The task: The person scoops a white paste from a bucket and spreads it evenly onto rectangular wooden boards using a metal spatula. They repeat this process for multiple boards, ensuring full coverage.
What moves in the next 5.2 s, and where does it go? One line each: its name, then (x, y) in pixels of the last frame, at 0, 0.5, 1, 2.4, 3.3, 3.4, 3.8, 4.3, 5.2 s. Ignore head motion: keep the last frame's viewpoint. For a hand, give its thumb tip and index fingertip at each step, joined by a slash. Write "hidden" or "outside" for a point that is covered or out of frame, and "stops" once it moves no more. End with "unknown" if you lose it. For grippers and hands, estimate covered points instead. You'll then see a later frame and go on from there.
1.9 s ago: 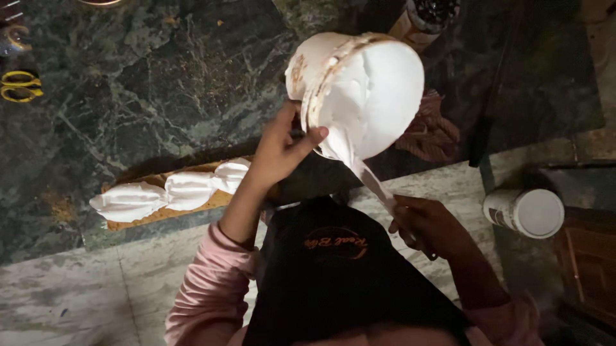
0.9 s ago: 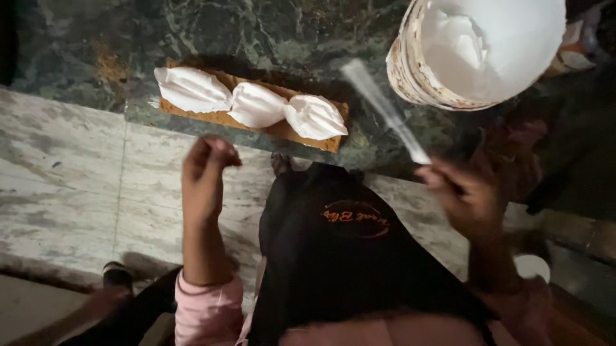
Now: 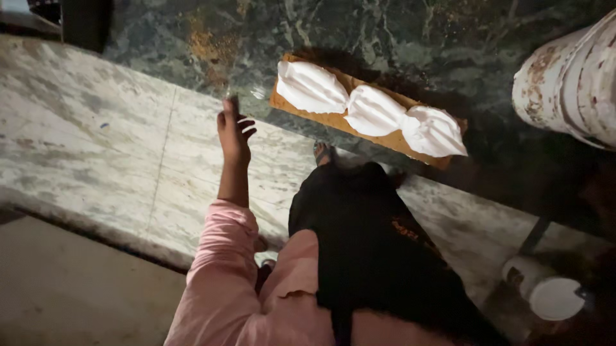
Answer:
metal spatula: hidden hidden outside (541, 193) (484, 190) (473, 181) (464, 171) (469, 168) (448, 173)
left hand: (225, 104)/(236, 107) (255, 101)/(242, 103) (249, 75)/(257, 89) (447, 56)/(432, 47) (454, 51)/(438, 47) (454, 49)/(438, 47) (457, 56)/(447, 50) (459, 57)/(448, 53) (475, 55)/(460, 55)
right hand: (413, 160)/(417, 148) (490, 210)/(488, 201) (563, 207)/(560, 197) (527, 232)/(522, 238) (484, 220)/(485, 223) (467, 217)/(479, 211) (463, 213)/(461, 204) (470, 205)/(470, 198) (451, 209)/(453, 199)

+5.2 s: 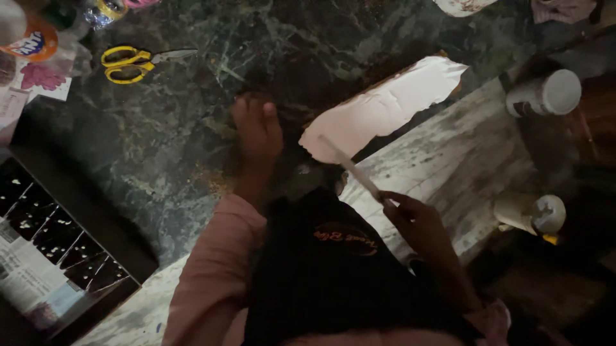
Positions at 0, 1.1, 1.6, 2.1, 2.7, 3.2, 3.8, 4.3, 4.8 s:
metal spatula: (358, 175) (422, 129) (475, 94) (439, 134) (482, 102) (468, 89) (471, 113) (402, 132) (364, 156)
left hand: (269, 104)/(268, 102) (271, 100)/(266, 102) (269, 94)/(261, 93) (270, 96)/(263, 92) (272, 94)/(259, 89) (274, 96)/(262, 92) (275, 96)/(265, 93) (280, 98)/(268, 91) (295, 91)/(282, 86)
right hand: (384, 204)/(382, 190) (438, 167)/(440, 153) (481, 135)/(485, 123) (467, 155)/(458, 146) (505, 134)/(510, 115) (495, 113)/(495, 96) (492, 145)/(488, 130) (434, 158)/(427, 149) (400, 181)/(398, 175)

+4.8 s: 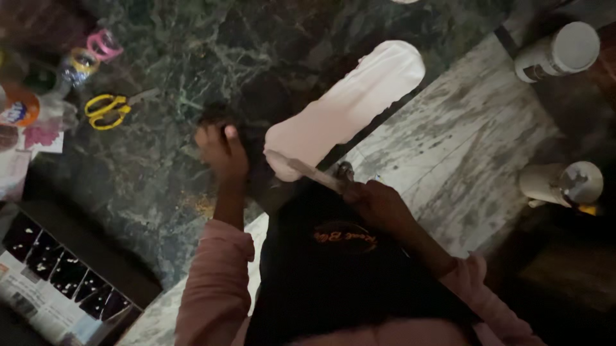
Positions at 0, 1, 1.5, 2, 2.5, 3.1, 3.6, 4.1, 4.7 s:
metal spatula: (316, 175) (343, 182) (327, 151) (333, 175) (334, 148) (430, 68) (418, 82) (440, 56) (375, 112)
left hand: (232, 126)/(224, 121) (235, 119)/(233, 120) (231, 120)/(231, 120) (233, 118)/(231, 120) (235, 116)/(233, 117) (235, 112)/(223, 105) (237, 112)/(229, 108) (235, 110)/(228, 108) (253, 108)/(244, 103)
right hand: (352, 195)/(352, 189) (367, 198)/(366, 188) (355, 171)/(353, 162) (370, 198)/(364, 182) (364, 172)/(359, 159) (447, 96)/(446, 84) (442, 108)/(438, 97) (461, 84)/(463, 73) (403, 136)/(398, 125)

